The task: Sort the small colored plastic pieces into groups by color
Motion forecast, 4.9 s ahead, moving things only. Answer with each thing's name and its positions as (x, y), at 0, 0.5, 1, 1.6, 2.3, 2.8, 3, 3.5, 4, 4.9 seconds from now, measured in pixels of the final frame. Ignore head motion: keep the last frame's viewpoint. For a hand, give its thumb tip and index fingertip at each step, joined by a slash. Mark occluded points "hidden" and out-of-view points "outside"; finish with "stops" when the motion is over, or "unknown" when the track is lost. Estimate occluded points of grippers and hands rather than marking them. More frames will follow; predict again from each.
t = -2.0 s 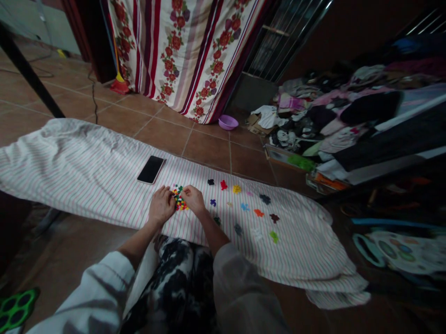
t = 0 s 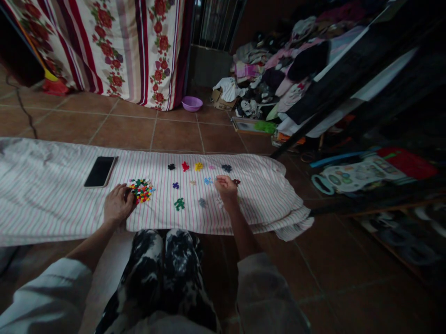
small gray plastic piece: (216, 180) (205, 202) (205, 204) hidden hidden hidden hidden hidden hidden hidden
left hand: (132, 196)/(132, 193) (133, 195)/(132, 192) (133, 196)/(133, 193) (132, 195)/(132, 191) (125, 193)/(131, 190) stops
right hand: (216, 182)/(216, 179) (207, 206)/(203, 203) (208, 209)/(205, 207) (208, 208)/(205, 206) (210, 210)/(208, 208) (186, 203)/(183, 203) (166, 198)/(160, 198) (143, 191)/(139, 191) (140, 189)/(137, 190) (135, 189)/(136, 190)

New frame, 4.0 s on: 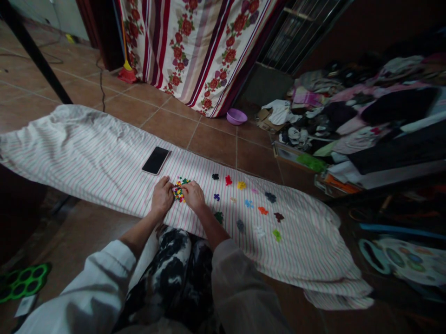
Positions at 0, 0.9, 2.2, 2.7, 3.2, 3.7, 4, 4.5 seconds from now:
small black plastic piece: hidden (180, 186) hidden (219, 177) hidden hidden hidden hidden

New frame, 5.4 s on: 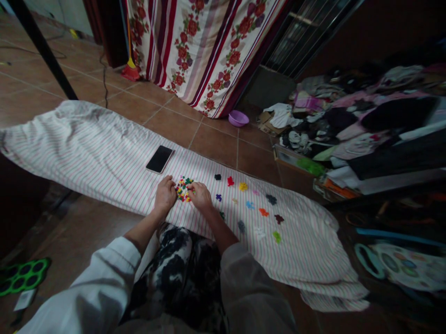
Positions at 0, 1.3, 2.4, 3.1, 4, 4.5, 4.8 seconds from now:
small black plastic piece: (188, 188) (221, 181) (219, 180) hidden hidden hidden hidden
right hand: (191, 191)/(187, 190) (223, 185)/(220, 182) (220, 182)/(218, 181) (193, 185)/(190, 186) (199, 182)/(195, 181) (194, 180)/(191, 180) (198, 179)/(195, 178)

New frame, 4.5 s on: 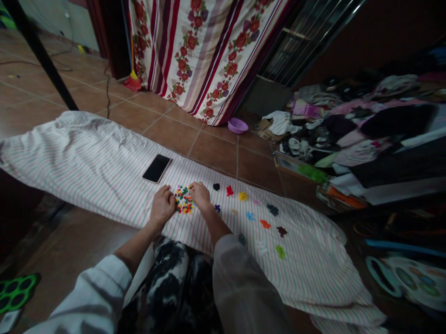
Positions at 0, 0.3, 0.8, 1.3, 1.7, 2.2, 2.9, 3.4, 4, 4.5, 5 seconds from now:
small black plastic piece: (191, 187) (195, 186) (215, 185) hidden hidden hidden hidden hidden hidden hidden hidden
left hand: (172, 196)/(175, 198) (172, 196)/(174, 198) (173, 197)/(175, 198) (173, 196)/(175, 198) (171, 196)/(174, 197) (171, 195)/(175, 196) (173, 194)/(176, 189) (165, 199)/(166, 190) (174, 215)/(161, 200) (173, 215)/(167, 195) (163, 207)/(168, 197)
right hand: (192, 190)/(189, 190) (195, 189)/(193, 187) (218, 185)/(214, 183) (218, 185)/(212, 180) (202, 193)/(195, 187) (199, 195)/(191, 186) (176, 201)/(168, 195) (193, 216)/(189, 205) (193, 219)/(187, 208) (195, 220)/(189, 209) (194, 221)/(187, 212)

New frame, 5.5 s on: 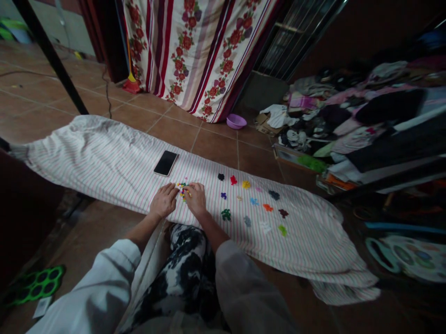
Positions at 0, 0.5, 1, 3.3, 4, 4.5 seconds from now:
small brown plastic piece: hidden hidden (195, 186) (285, 217) (281, 213) (283, 213)
right hand: (186, 191)/(182, 189) (178, 189)/(178, 190) (195, 188)/(194, 185) (286, 219)/(284, 214) (280, 216)/(277, 212) (281, 216)/(279, 211)

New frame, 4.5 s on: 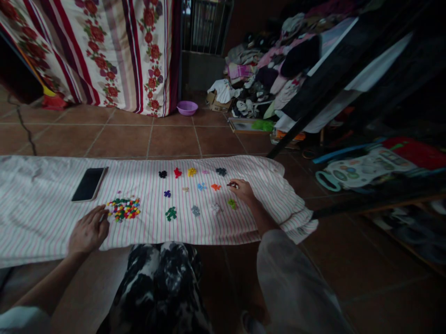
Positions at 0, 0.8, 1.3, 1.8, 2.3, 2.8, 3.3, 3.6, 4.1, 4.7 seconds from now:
right hand: (230, 188)/(228, 184) (234, 185)/(228, 183) (232, 189)/(227, 186) (235, 192)/(230, 183) (238, 190)/(234, 183) (237, 189)/(235, 185) (220, 183)/(218, 182) (187, 185)/(184, 184) (133, 221)/(129, 209) (126, 221)/(125, 206)

